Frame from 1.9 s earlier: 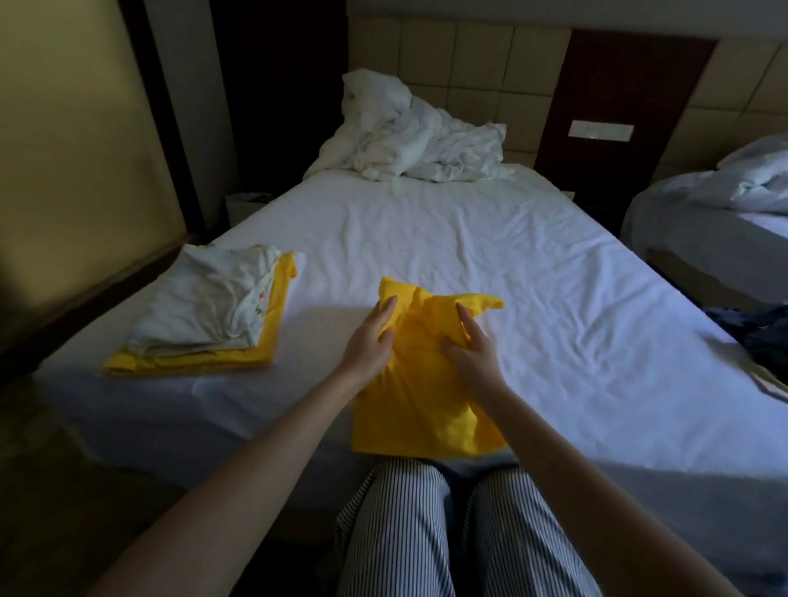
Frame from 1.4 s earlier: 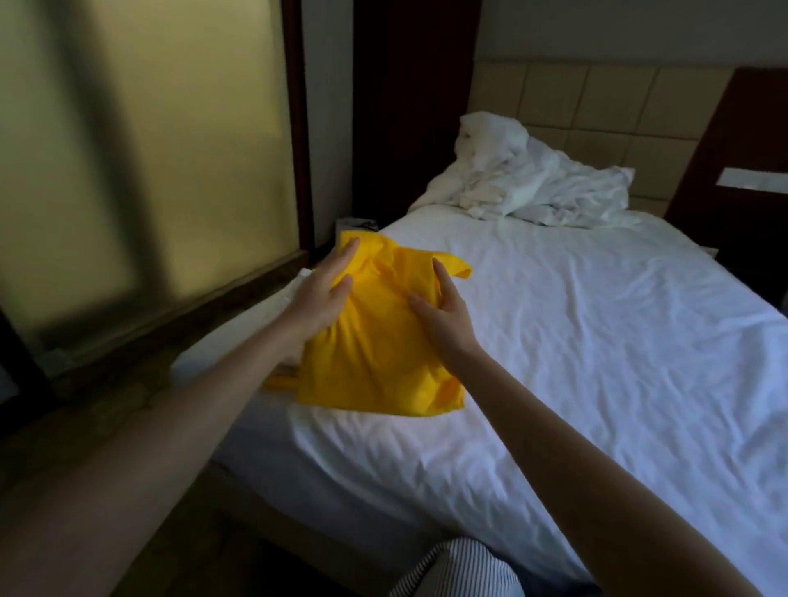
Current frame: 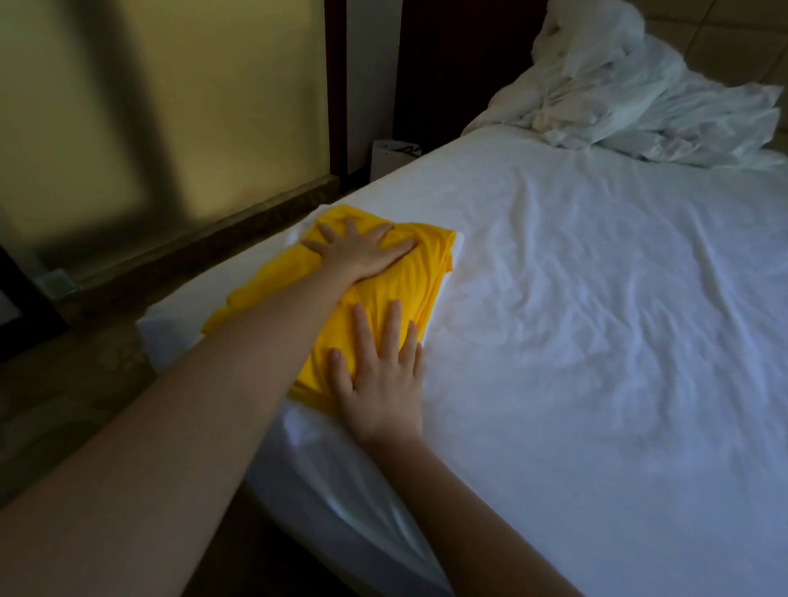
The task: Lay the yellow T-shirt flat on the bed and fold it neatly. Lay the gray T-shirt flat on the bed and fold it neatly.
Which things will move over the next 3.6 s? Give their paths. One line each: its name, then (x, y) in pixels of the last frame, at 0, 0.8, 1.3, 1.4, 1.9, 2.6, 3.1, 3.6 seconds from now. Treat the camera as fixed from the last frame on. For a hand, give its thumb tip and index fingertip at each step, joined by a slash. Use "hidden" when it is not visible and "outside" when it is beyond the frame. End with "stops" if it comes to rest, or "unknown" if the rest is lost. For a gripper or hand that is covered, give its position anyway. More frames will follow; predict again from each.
left hand: (413, 240)/(386, 224) (336, 320)/(320, 288) (664, 444)/(646, 426) (779, 491)/(756, 471) outside outside outside outside
right hand: (337, 354)/(360, 299) (355, 387)/(366, 329) (768, 505)/(720, 462) outside outside unknown

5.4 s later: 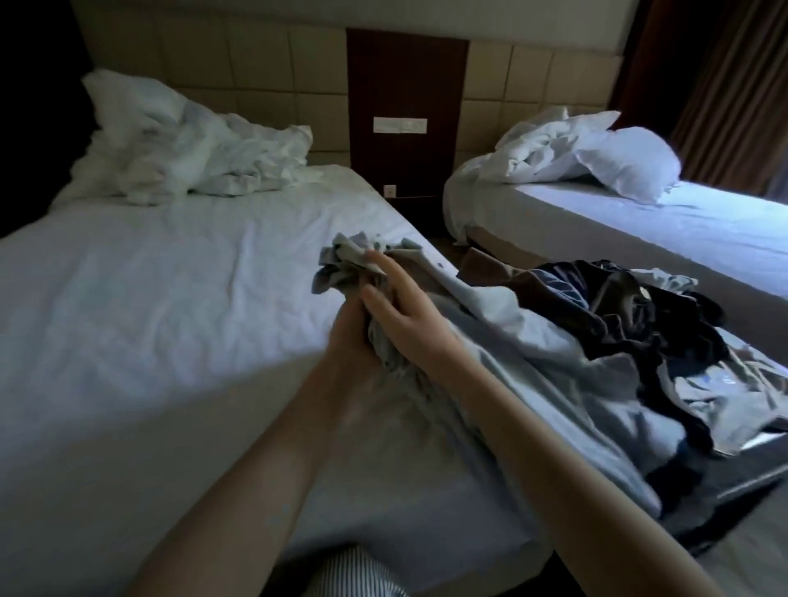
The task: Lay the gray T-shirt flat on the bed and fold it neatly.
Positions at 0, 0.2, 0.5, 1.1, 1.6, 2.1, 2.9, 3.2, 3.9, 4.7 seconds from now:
gray printed T-shirt: (517, 363) (344, 396) (244, 437) (227, 476) (282, 397) (303, 382) (207, 488) (113, 583) (161, 396) (116, 456)
dark brown garment: (560, 308) (560, 308) (560, 308) (560, 308) (510, 333) (546, 328) (495, 368) stops
right hand: (362, 284)/(362, 247) (371, 314)/(369, 284) (324, 397)/(325, 395) (390, 372)/(380, 355) (421, 348)/(415, 340) (489, 352)/(493, 330) (358, 423)/(364, 421) (365, 386)/(387, 380) (347, 407)/(340, 362) (354, 223)/(342, 244)

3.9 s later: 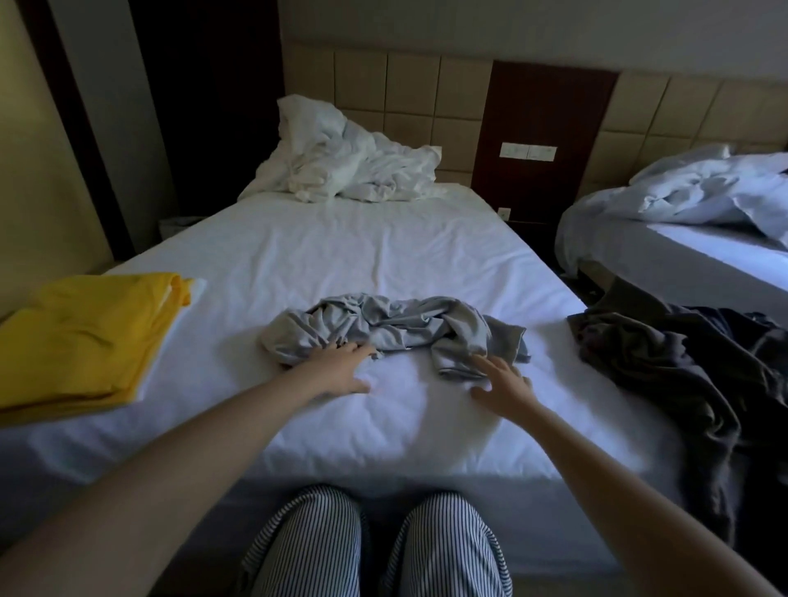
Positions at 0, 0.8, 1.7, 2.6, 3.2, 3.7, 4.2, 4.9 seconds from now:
gray printed T-shirt: (396, 329) (417, 352) (414, 320) (387, 203) (367, 210) (379, 242) (390, 250) (379, 318)
left hand: (366, 384)/(367, 353) (428, 357)/(423, 330) (361, 253)/(360, 280) (263, 14)/(268, 28) (265, 75)/(275, 73) (235, 103)/(259, 111) (246, 115)/(240, 133) (286, 239)/(279, 240)
right hand: (472, 388)/(470, 351) (515, 236)/(503, 251) (503, 231)/(509, 257) (528, 65)/(523, 98) (503, 122)/(496, 121) (501, 143)/(502, 148) (503, 138)/(512, 124) (483, 246)/(490, 245)

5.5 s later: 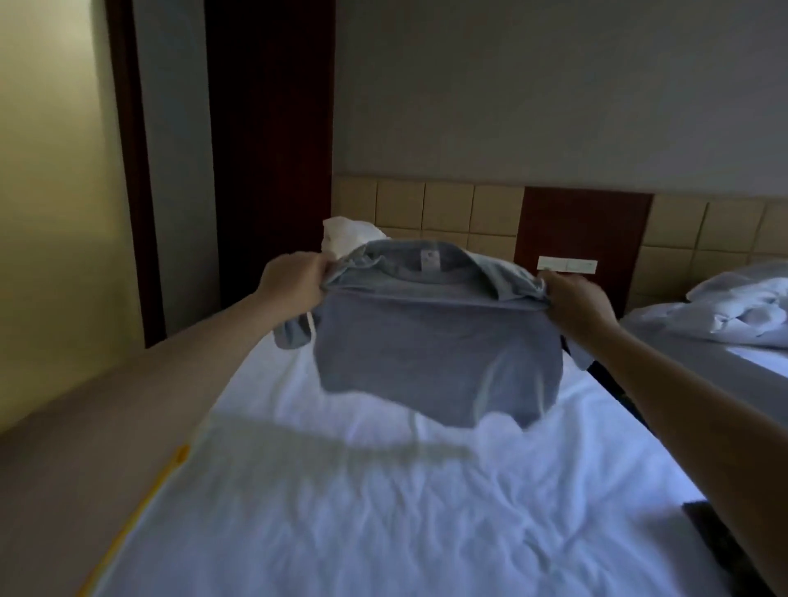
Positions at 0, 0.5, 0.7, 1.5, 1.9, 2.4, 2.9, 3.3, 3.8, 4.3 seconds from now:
gray printed T-shirt: (431, 338) (418, 443) (420, 453) (433, 587) outside (425, 582) (417, 578) (412, 588) (438, 580) (437, 569)
left hand: (328, 278)/(329, 276) (342, 487)/(337, 489) (335, 501)/(336, 491) outside outside (246, 555)/(246, 550) (176, 532)/(176, 533) (190, 485)/(187, 489) (332, 586)/(343, 546) outside/(382, 580)
right hand: (548, 294)/(544, 289) (512, 524)/(502, 514) (521, 543)/(499, 513) outside outside outside outside outside outside outside

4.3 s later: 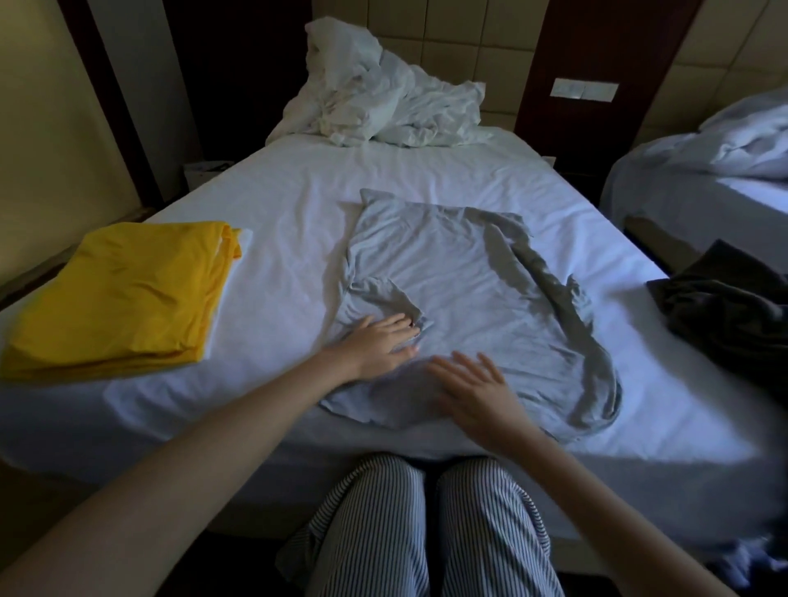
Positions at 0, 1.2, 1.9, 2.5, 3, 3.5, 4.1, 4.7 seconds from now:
gray printed T-shirt: (462, 310) (505, 320) (466, 313) (455, 320) (445, 319) (458, 371) (474, 483) (430, 332)
left hand: (414, 345)/(419, 322) (671, 267)/(679, 264) (518, 305)/(506, 301) (474, 368)/(464, 348) (343, 387)/(354, 363) (332, 416)/(328, 418) (334, 454)/(326, 446) (352, 229)/(332, 241)
right hand: (432, 392)/(425, 362) (576, 390)/(604, 356) (572, 395)/(556, 389) (555, 445)/(552, 392) (560, 427)/(548, 400) (621, 462)/(609, 484) (673, 409)/(652, 446) (517, 221)/(522, 250)

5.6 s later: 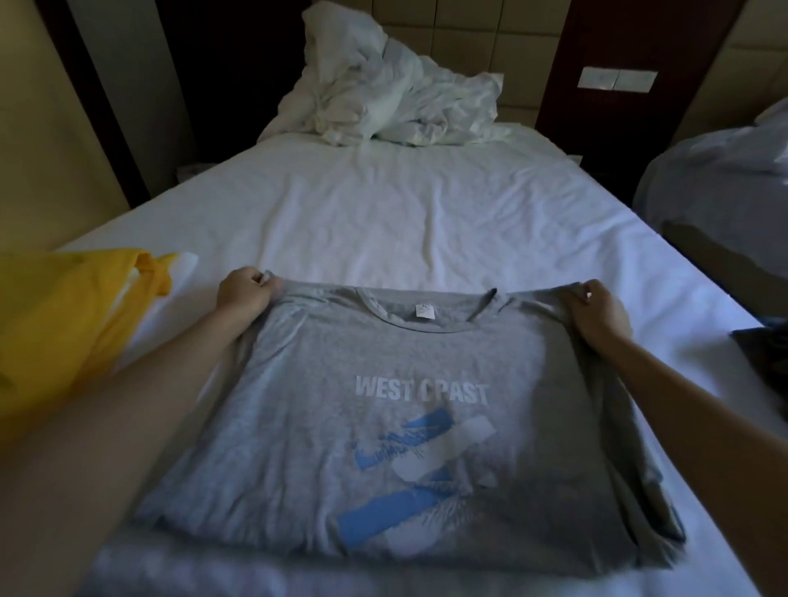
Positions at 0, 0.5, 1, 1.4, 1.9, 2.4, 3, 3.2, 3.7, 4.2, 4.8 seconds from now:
gray printed T-shirt: (412, 425) (418, 408) (418, 433) (417, 451) (417, 466) (439, 444) (555, 454) (553, 455) (544, 456) (546, 460) (534, 452)
left hand: (273, 271)/(261, 291) (235, 377)/(220, 409) (197, 442)/(200, 461) (180, 464)/(167, 492) (198, 490)/(181, 494) (239, 412)/(248, 386) outside/(674, 540) (603, 527)/(572, 452) (507, 370)/(524, 377) (616, 305)/(612, 314) (581, 389)/(573, 357)
right hand: (572, 288)/(578, 300) (620, 424)/(627, 416) (632, 541)/(656, 579) (709, 541)/outside (708, 596)/(722, 583) outside/(592, 516) outside/(762, 552) (687, 545)/(651, 488) (618, 519)/(579, 444) (598, 497)/(596, 445) (616, 517)/(597, 435)

